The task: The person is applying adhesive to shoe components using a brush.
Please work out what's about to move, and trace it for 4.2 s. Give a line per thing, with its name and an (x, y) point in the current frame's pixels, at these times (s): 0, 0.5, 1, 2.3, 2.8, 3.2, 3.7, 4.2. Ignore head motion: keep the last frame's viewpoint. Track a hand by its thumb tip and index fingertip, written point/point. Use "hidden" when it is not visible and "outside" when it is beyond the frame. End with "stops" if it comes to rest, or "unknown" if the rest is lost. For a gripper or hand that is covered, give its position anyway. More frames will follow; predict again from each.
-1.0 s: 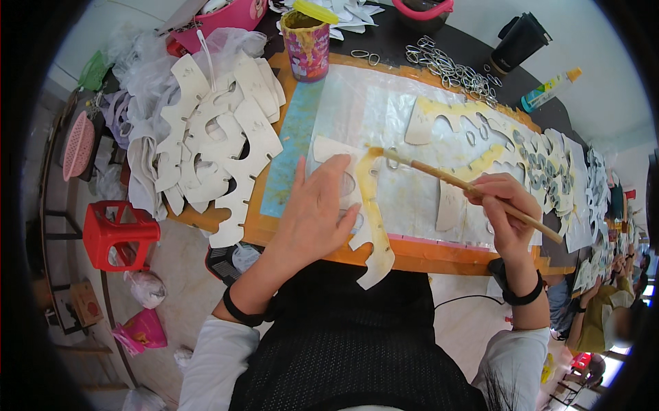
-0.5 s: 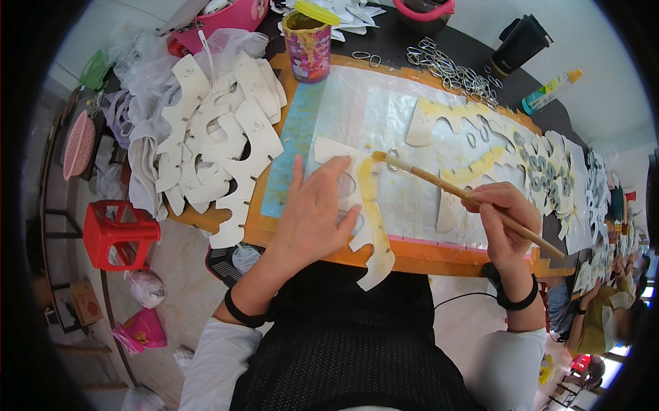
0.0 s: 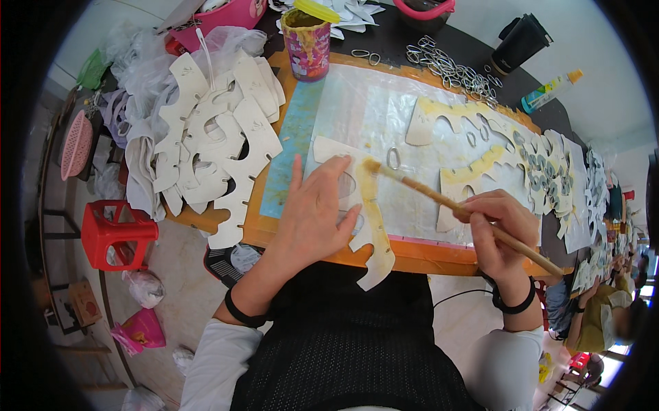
wooden glue brush: (463, 212) (469, 221) (474, 208) (476, 205) (481, 250) (477, 268) (453, 270) (474, 269)
left hand: (353, 207)/(349, 161) (353, 207)/(350, 160) (353, 207)/(350, 160) (352, 206)/(349, 159) (350, 203)/(345, 156) (349, 200)/(343, 155) (367, 280)/(362, 270) (359, 270)/(356, 269)
right hand: (477, 213)/(473, 209) (486, 216)/(482, 211) (493, 207)/(487, 205) (511, 197)/(492, 195) (511, 241)/(494, 239) (515, 258)/(503, 245) (496, 262)/(479, 265) (513, 273)/(496, 273)

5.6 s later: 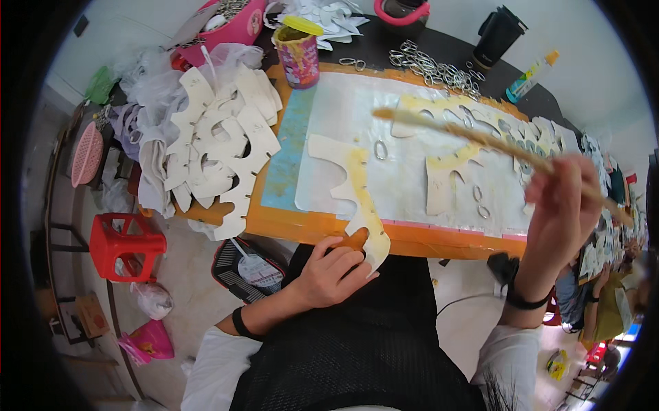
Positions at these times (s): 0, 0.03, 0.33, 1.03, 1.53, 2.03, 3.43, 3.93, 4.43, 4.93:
wooden glue brush: (507, 149) (500, 125) (398, 9) outside outside (515, 200) (502, 231) (511, 152) (491, 156) (457, 62)
left hand: (373, 274)/(367, 264) (371, 272)/(366, 263) (371, 270)/(370, 259) (376, 270)/(374, 260) (377, 271)/(375, 260) (372, 271)/(371, 265) (369, 281)/(360, 262) (296, 70)/(277, 38) (321, 39)/(309, 7) (274, 27)/outside
right hand: (569, 165)/(552, 160) (559, 130)/(544, 127) (340, 14)/(345, 8) outside (306, 9)/(323, 12) (584, 162)/(569, 171) (550, 245)/(536, 241) (574, 183)/(564, 155) (552, 170)/(538, 146) (448, 43)/(435, 40)

